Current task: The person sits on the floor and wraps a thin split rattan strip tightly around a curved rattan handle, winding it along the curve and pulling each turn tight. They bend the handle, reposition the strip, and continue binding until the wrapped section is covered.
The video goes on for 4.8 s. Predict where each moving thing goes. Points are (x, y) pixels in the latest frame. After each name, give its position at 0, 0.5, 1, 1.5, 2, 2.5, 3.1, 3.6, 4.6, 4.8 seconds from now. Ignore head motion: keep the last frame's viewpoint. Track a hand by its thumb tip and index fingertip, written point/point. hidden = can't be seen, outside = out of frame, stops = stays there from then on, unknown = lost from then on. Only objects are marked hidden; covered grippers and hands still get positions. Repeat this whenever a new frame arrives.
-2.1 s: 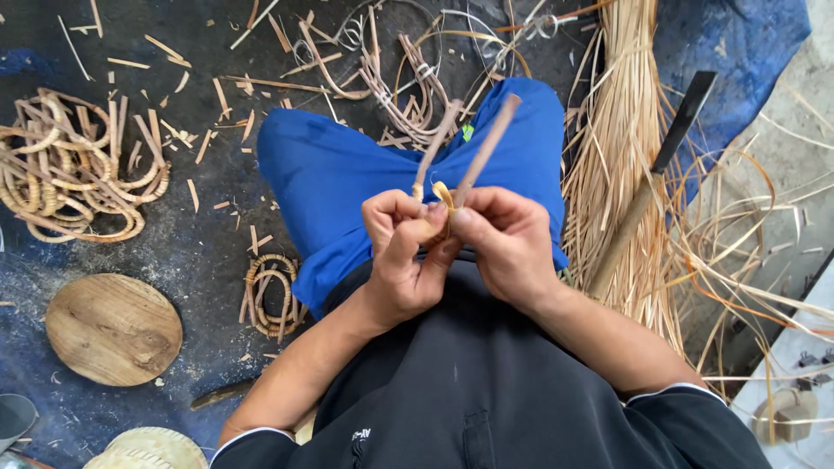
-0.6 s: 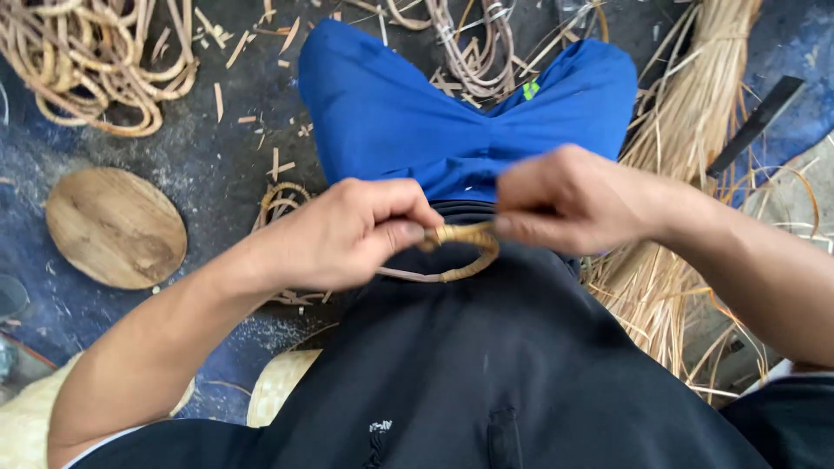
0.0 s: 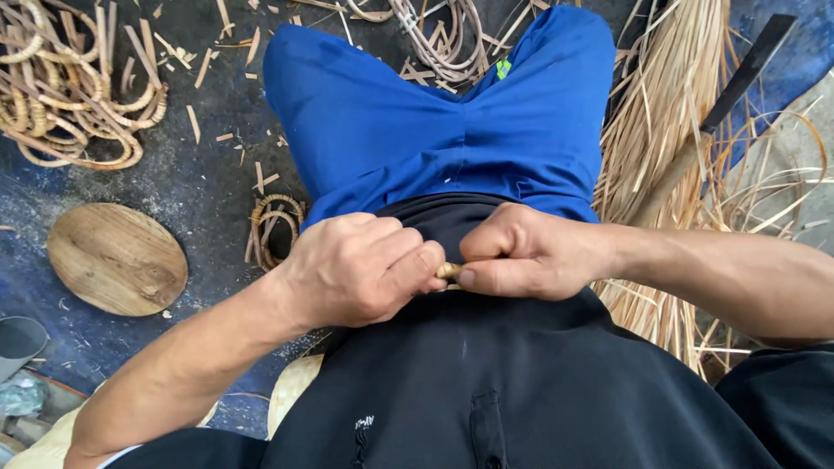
wrapped rattan handle: (450, 272) (458, 300) (451, 294) (457, 301) (458, 293) (462, 276) (507, 277) (519, 291) (437, 93) (432, 92)
left hand: (442, 277)/(427, 258) (448, 308)/(436, 268) (443, 312)/(418, 260) (451, 314)/(431, 261) (454, 311)/(436, 256) (459, 295)/(451, 253) (483, 282)/(474, 259) (480, 312)/(485, 291) (404, 144)/(397, 106) (414, 147)/(405, 105)
right hand: (466, 281)/(520, 276) (496, 310)/(460, 290) (476, 311)/(452, 291) (476, 318)/(451, 301) (476, 311)/(441, 277) (473, 291)/(455, 266) (491, 309)/(521, 302) (506, 333)/(530, 326) (580, 244)/(593, 247) (596, 259)/(617, 265)

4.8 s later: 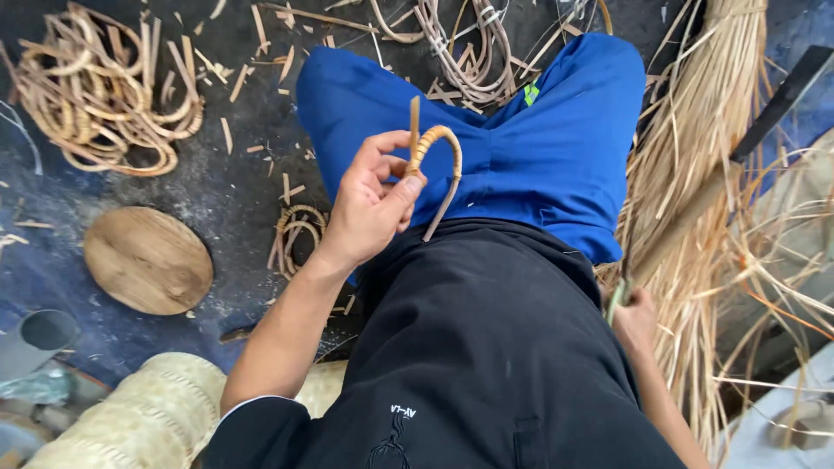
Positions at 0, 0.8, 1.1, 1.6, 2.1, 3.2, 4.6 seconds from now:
wrapped rattan handle: (437, 137) (461, 184) (465, 188) (205, 243) (248, 238) stops
green-handled scissors: (616, 300) (567, 231) (571, 237) (534, 62) outside stops
tied bundle of bare rattan handles: (467, 50) (467, 50) (467, 50) (467, 50) (467, 50) (423, 62) (415, 61)
left hand: (420, 181)/(414, 141) (454, 225)/(475, 177) (452, 226)/(445, 156) (191, 262)/(186, 246) (244, 257)/(226, 250) (324, 201)/(309, 184) (417, 120)/(412, 103)
right hand: (599, 290)/(621, 297) (554, 266)/(604, 225) (566, 272)/(613, 236) (524, 79)/(525, 82) (458, 122)/(463, 86) (425, 109)/(428, 106) (429, 118)/(426, 92)

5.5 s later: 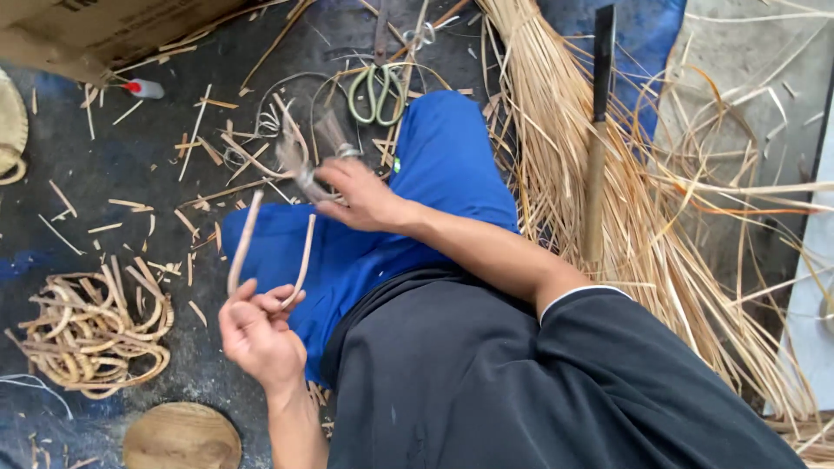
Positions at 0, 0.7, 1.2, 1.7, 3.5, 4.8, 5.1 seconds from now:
bare U-shaped rattan handle: (267, 300) (393, 278) (396, 276) (376, 275) (357, 295) (340, 307) (336, 314)
long knife with wooden handle: (598, 130) (598, 130) (598, 130) (598, 130) (598, 130) (580, 123) (536, 140)
left hand: (243, 300)/(255, 280) (368, 251)/(369, 252) (372, 244)/(368, 236) (357, 248)/(356, 236) (331, 268)/(336, 259) (297, 274)/(304, 274) (293, 281)/(301, 284)
right hand: (327, 203)/(318, 171) (487, 50)/(488, 63) unknown

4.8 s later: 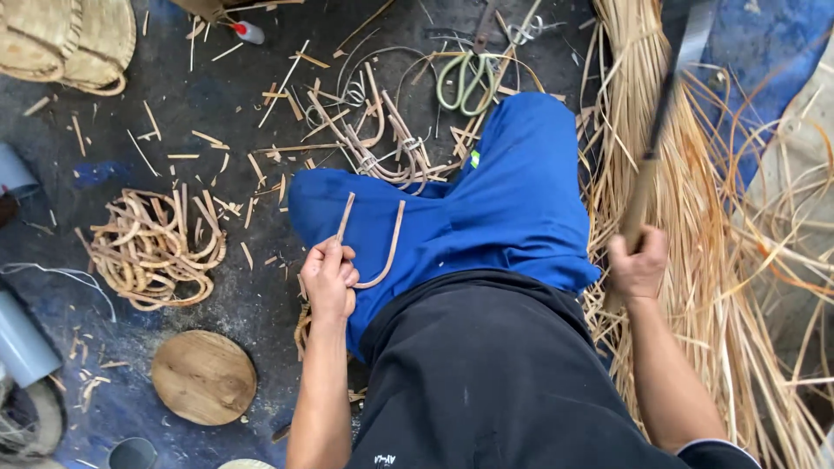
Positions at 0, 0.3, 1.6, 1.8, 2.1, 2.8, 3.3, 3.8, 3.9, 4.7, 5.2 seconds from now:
bare U-shaped rattan handle: (365, 283) (360, 288) (316, 255) (340, 249) (373, 208) (424, 235) (440, 244) (423, 246) (426, 247) (439, 237) (449, 232)
long knife with wooden handle: (649, 159) (597, 166) (555, 128) stops
long thin split rattan strip: hidden hidden hidden (720, 80) (448, 173) (436, 234) (469, 231) (460, 246) (460, 246) (457, 249) (473, 253)
left hand: (332, 240)/(339, 242) (326, 246)/(333, 251) (310, 228)/(310, 218) (330, 218)/(319, 201) (376, 225)/(361, 196) (431, 239)/(435, 232) (439, 263)/(440, 247) (437, 259)/(430, 216) (440, 259)/(438, 238) (447, 258)/(444, 241) (452, 261)/(452, 253)
right hand: (618, 237)/(634, 233) (598, 234)/(610, 233) unknown

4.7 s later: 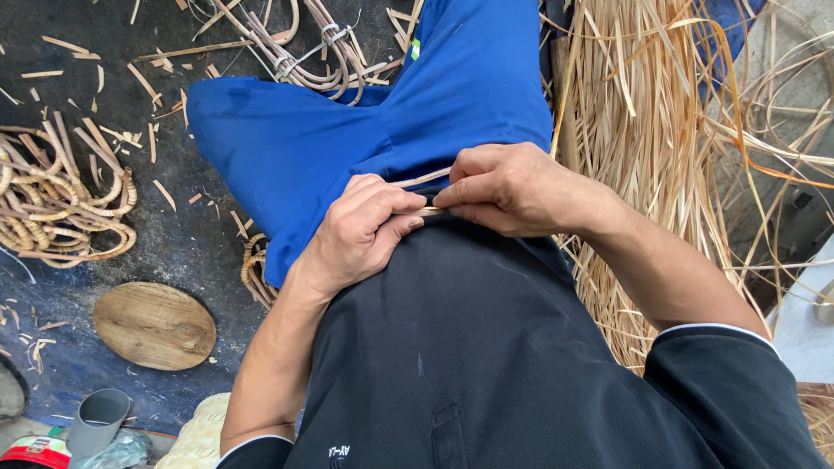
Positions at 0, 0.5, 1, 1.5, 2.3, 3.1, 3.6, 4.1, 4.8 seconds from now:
bare U-shaped rattan handle: (410, 198) (422, 189) (415, 188) (422, 184) (416, 142) (385, 153) (442, 163) (460, 151) (432, 138)
long thin split rattan strip: (433, 210) (451, 212) (461, 181) (462, 174) (427, 180) (381, 170) (518, 88) (544, 74) (449, 171)
left hand: (422, 222)/(417, 204) (428, 226)/(428, 220) (414, 203)/(410, 197) (405, 196)/(402, 187) (407, 153)/(401, 148) (379, 167)/(377, 166) (438, 171)/(424, 166) (450, 165)/(445, 157) (424, 131)/(425, 135)
right hand: (457, 215)/(440, 203) (469, 214)/(460, 212) (493, 152)/(487, 156) (507, 170)/(491, 166) (430, 180)/(438, 193) (425, 193)/(384, 184) (454, 121)/(468, 127) (588, 27)/(592, 34) (471, 204)/(468, 198)

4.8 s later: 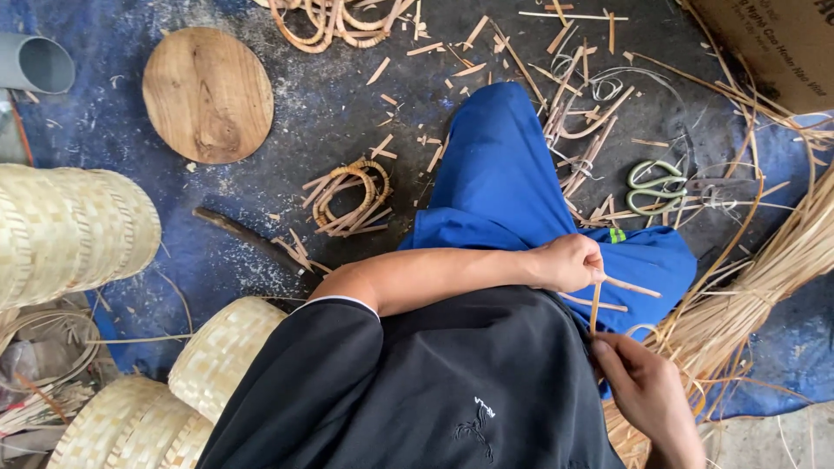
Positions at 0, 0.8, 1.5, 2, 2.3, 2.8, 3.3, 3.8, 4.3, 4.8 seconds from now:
bare U-shaped rattan handle: (599, 284) (610, 274) (609, 276) (615, 305) (606, 308) (604, 296) stops
long thin split rattan strip: (594, 313) (635, 305) (589, 347) (653, 306) (634, 300) (680, 346) (613, 298) (632, 314) (666, 321) (638, 322)
left hand: (605, 276)/(596, 276) (606, 279)/(608, 278) (606, 270)/(606, 269) (610, 296)/(617, 293) (607, 300)/(616, 298) (599, 288)/(600, 290) (593, 289)/(593, 290) (600, 298)/(603, 292) (595, 293)/(607, 290) (594, 288)/(602, 287)
right hand: (599, 349)/(593, 341) (631, 276)/(638, 270) (603, 309)/(618, 298) (628, 281)/(619, 287) (592, 291)/(589, 305) (680, 354)/(665, 364) (607, 319)/(615, 305) (619, 285)/(613, 287) (670, 318)/(703, 309) (677, 331)/(675, 330)

